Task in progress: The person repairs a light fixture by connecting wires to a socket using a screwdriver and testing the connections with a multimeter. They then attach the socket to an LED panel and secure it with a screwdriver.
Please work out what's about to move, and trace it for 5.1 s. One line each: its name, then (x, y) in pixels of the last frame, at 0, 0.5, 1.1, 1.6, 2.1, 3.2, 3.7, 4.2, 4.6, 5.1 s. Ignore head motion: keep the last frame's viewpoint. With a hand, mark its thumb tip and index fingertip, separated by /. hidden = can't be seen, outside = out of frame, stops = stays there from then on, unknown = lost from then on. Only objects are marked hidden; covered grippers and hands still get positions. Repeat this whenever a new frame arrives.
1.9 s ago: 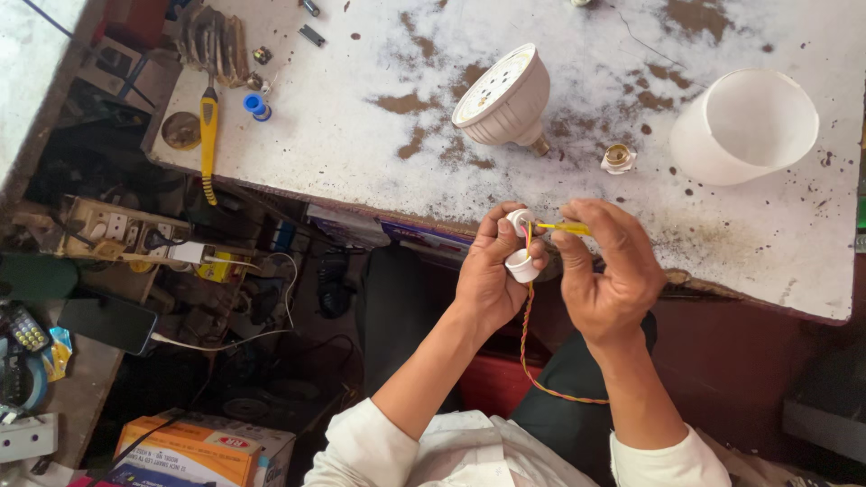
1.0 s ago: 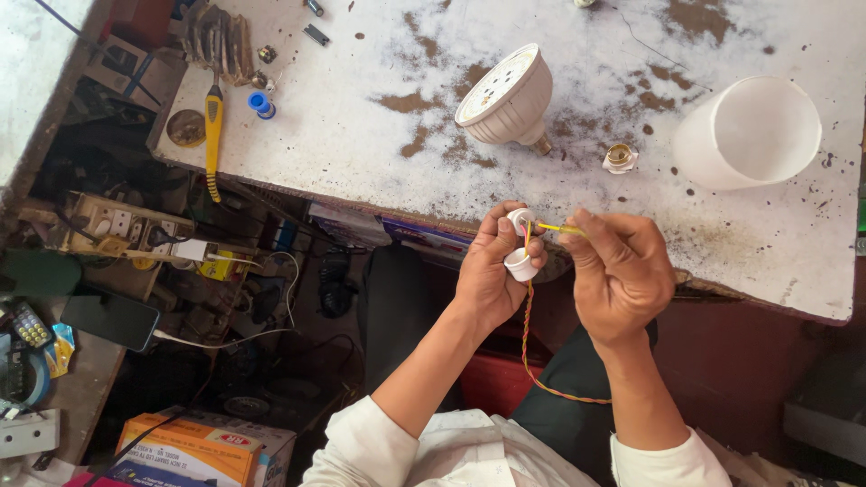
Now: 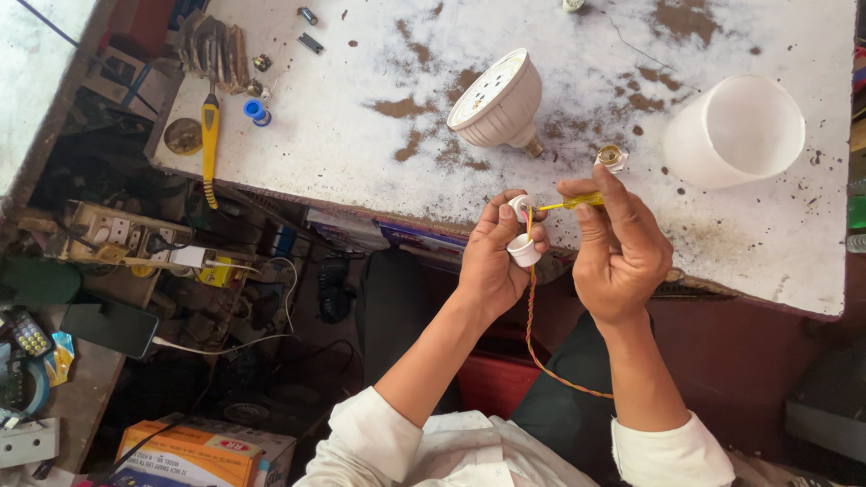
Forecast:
small thin yellow screwdriver: (574, 203) (569, 205) (563, 207) (559, 206) (557, 209) (545, 216) (547, 215) (604, 204) (640, 198) (640, 198)
white socket insert: (520, 207) (521, 207) (516, 208) (515, 211) (514, 212) (514, 216) (516, 216) (508, 225) (437, 257) (401, 316)
small white socket cap: (524, 250) (525, 251) (522, 252) (521, 255) (520, 255) (519, 258) (521, 259) (509, 269) (442, 300) (410, 355)
twisted red and yellow wire: (532, 354) (532, 350) (530, 351) (527, 353) (527, 353) (526, 356) (526, 357) (540, 371) (526, 368) (480, 367)
left hand: (505, 202)/(523, 195) (505, 204)/(520, 195) (502, 204)/(516, 196) (500, 207)/(515, 199) (501, 208)/(515, 200) (501, 210)/(515, 203) (504, 210)/(519, 203) (490, 216)/(509, 219) (417, 249)/(436, 245) (387, 315)/(407, 303)
right hand: (582, 199)/(599, 162) (580, 199)/(590, 177) (560, 204)/(578, 182) (565, 204)/(574, 169) (563, 206)/(572, 180) (555, 213)/(563, 189) (556, 208)/(567, 178) (615, 204)/(609, 188) (508, 277)/(508, 268) (448, 240)/(454, 211)

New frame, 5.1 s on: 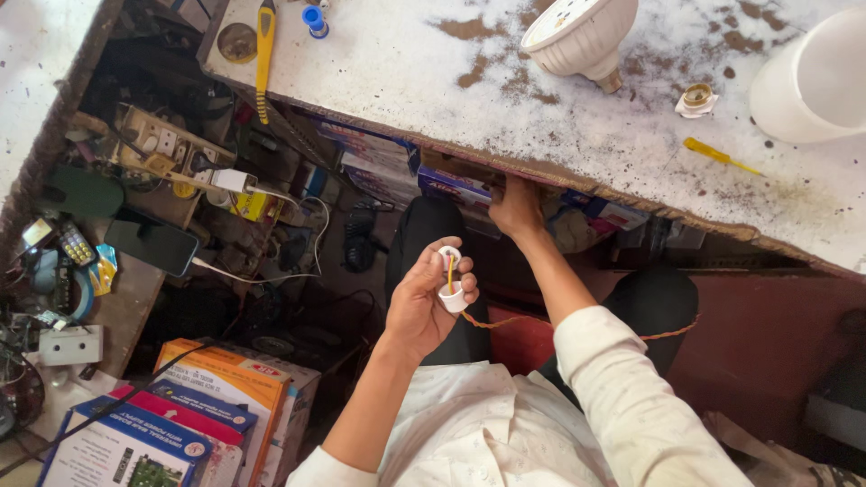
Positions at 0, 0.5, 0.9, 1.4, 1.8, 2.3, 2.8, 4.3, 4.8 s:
translucent yellow tester screwdriver: hidden hidden hidden (578, 216) (670, 229) (683, 207) (675, 207) (688, 179) (672, 174)
white socket insert: (448, 257) (472, 265) (477, 267) (508, 220) (569, 191) (585, 175) (585, 173) (588, 168) (586, 166)
small white socket cap: (453, 298) (469, 295) (473, 298) (504, 257) (565, 235) (587, 212) (587, 210) (590, 206) (588, 203)
twisted red and yellow wire: (525, 318) (592, 328) (482, 314) (510, 241) (571, 219) hidden hidden hidden hidden
wooden tool drawer: (474, 187) (505, 187) stops
left hand: (434, 253)/(455, 245) (464, 258)/(478, 252) (469, 258)/(484, 254) (499, 210)/(518, 210) (574, 190)/(586, 184) (591, 177)/(601, 171) (591, 176)/(600, 172) (593, 171)/(604, 167) (591, 169)/(603, 161)
right hand: (492, 195)/(502, 165) (506, 245)/(499, 230) (543, 209)/(551, 201) (572, 219)/(583, 219) (682, 240)/(689, 234) (684, 213)/(705, 206) (677, 209)/(700, 205) (676, 198)/(734, 158) (668, 184)/(708, 150)

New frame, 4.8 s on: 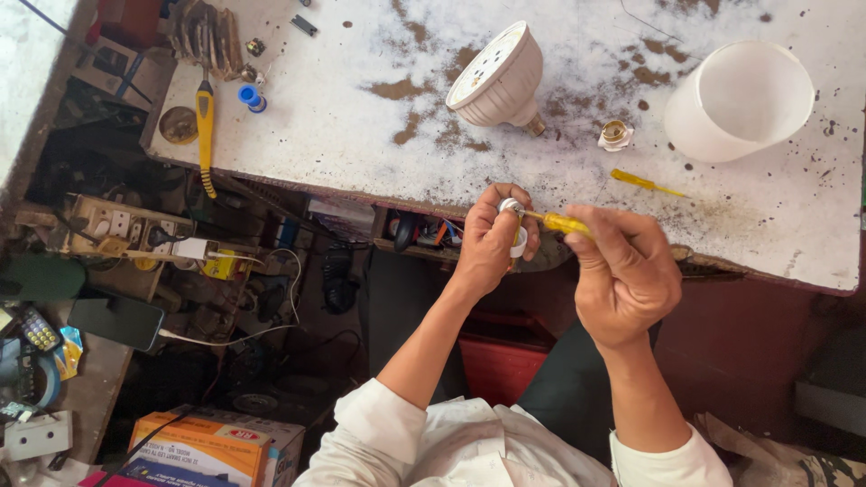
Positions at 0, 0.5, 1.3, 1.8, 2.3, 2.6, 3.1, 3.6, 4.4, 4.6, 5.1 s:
translucent yellow tester screwdriver: (564, 223) (568, 220) (555, 282) hidden hidden hidden hidden hidden hidden hidden (586, 293)
white socket insert: (510, 208) (509, 206) (511, 204) (517, 202) (476, 181) (440, 176) (431, 197) (516, 238) (524, 263) (520, 260) (511, 244)
small white socket cap: (518, 242) (516, 240) (527, 233) (545, 242) (571, 253) (579, 258) (573, 265) (589, 271) (570, 272) (566, 274) (560, 270)
twisted red and yellow wire: hidden hidden (511, 313) (519, 290) (516, 308) (524, 324) (528, 317) (539, 318) (553, 304) (540, 310) (544, 321)
left hand: (515, 210)/(524, 203) (511, 208)/(521, 202) (511, 204)/(519, 186) (522, 208)/(529, 191) (486, 191)/(478, 159) (448, 188)/(437, 155) (424, 201)/(432, 177) (510, 245)/(532, 224) (563, 286)/(570, 256) (556, 267)/(562, 256) (543, 243)/(546, 239)
right hand: (566, 230)/(586, 202) (590, 229)/(609, 195) (531, 265)/(528, 265) (527, 245)/(533, 238) (557, 262)/(556, 247) (565, 264)/(557, 252) (560, 272)/(552, 255) (579, 280)/(567, 261) (575, 286)/(568, 261) (567, 291)/(563, 264) (562, 284)/(555, 262)

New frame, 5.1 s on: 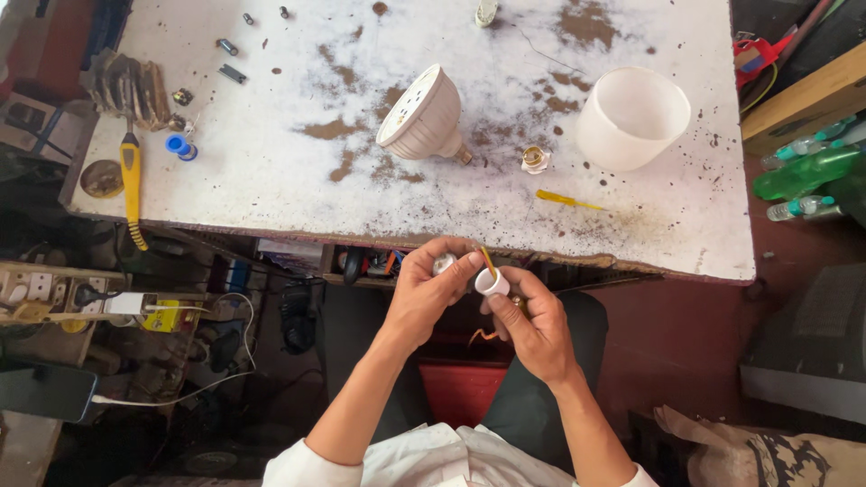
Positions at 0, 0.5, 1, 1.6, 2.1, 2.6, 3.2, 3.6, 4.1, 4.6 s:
translucent yellow tester screwdriver: (518, 303) hidden hidden hidden hidden hidden (576, 283) hidden hidden hidden
white socket insert: (444, 264) (420, 242) (438, 265) (452, 262) hidden hidden hidden hidden hidden hidden
white socket insert with brass collar: (534, 160) (534, 160) (534, 160) (534, 160) (534, 160) (533, 154) (520, 216) (506, 230) (482, 263) (455, 259)
small white socket cap: (492, 284) (505, 276) (498, 284) (533, 284) (543, 285) (569, 268) (554, 260) (537, 267) (523, 273) (524, 314)
twisted red and yellow wire: (483, 335) (476, 326) (474, 339) (502, 334) (508, 336) (535, 319) (527, 318) (505, 323) (497, 316) (503, 275)
left hand: (474, 260)/(477, 256) (427, 259)/(430, 222) (445, 281)/(437, 253) (455, 278)/(451, 244) (470, 279)/(456, 261) (532, 182)/(534, 128) (514, 217)/(529, 194) (496, 237)/(505, 211) (513, 254)/(514, 255) (483, 246)/(479, 248)
right hand: (495, 297)/(487, 277) (505, 286)/(500, 270) (499, 296)/(495, 281) (533, 295)/(529, 280) (544, 293)/(538, 277) (572, 282)/(564, 260) (552, 270)/(551, 237) (536, 273)/(534, 248) (530, 277)/(527, 253) (531, 324)/(529, 294)

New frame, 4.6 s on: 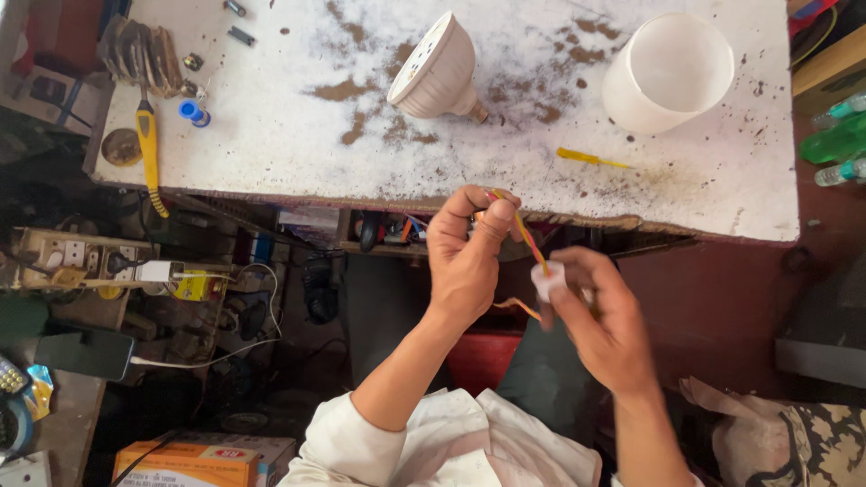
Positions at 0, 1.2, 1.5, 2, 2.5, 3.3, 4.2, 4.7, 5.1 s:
translucent yellow tester screwdriver: hidden hidden hidden (529, 129) (545, 160) (550, 162) (548, 203) (527, 167) (508, 138)
white socket insert with brass collar: (476, 221) (396, 207) hidden hidden hidden (473, 201) (462, 189) (442, 167) (451, 173)
small white socket cap: (548, 279) outside (586, 18) (532, 43) stops
twisted red and yellow wire: (526, 237) (578, 46) (506, 87) (454, 166) (540, 83) (545, 84) (527, 113) (513, 67) (513, 67)
left hand: (507, 205)/(502, 208) (372, 173)/(383, 170) (383, 174)/(380, 172) (441, 157)/(454, 156) (484, 177)/(484, 177) (498, 194)/(499, 185) (446, 178)/(462, 163) (413, 161)/(442, 144) (421, 158)/(451, 150)
right hand: (555, 289)/(554, 258) outside (623, 20)/(584, 20) (484, 132)/(474, 112) (503, 172)/(496, 163) (514, 168)/(514, 164) (505, 187)/(505, 177) (501, 160)/(507, 135) (515, 135)/(531, 113)

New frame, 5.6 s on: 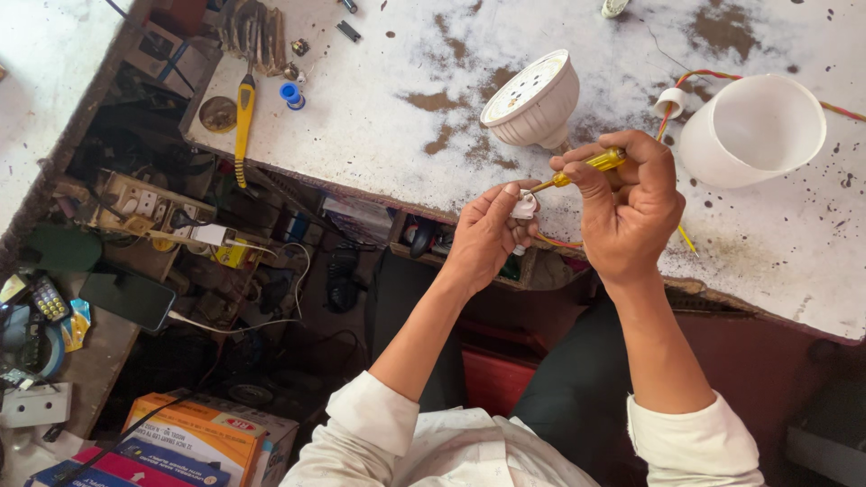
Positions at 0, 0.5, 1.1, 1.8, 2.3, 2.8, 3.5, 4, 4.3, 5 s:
translucent yellow tester screwdriver: (582, 169) (573, 167) (566, 161) (562, 146) (561, 142) (560, 147) (577, 160) (568, 152) (568, 153) (574, 156)
right hand: (575, 162)/(605, 147) (559, 160)/(586, 136) (572, 156)/(575, 118) (562, 146)/(573, 94) (564, 134)/(569, 86) (555, 139)/(567, 94) (586, 140)/(596, 112) (557, 144)/(575, 102) (560, 139)/(575, 101) (570, 137)/(585, 103)

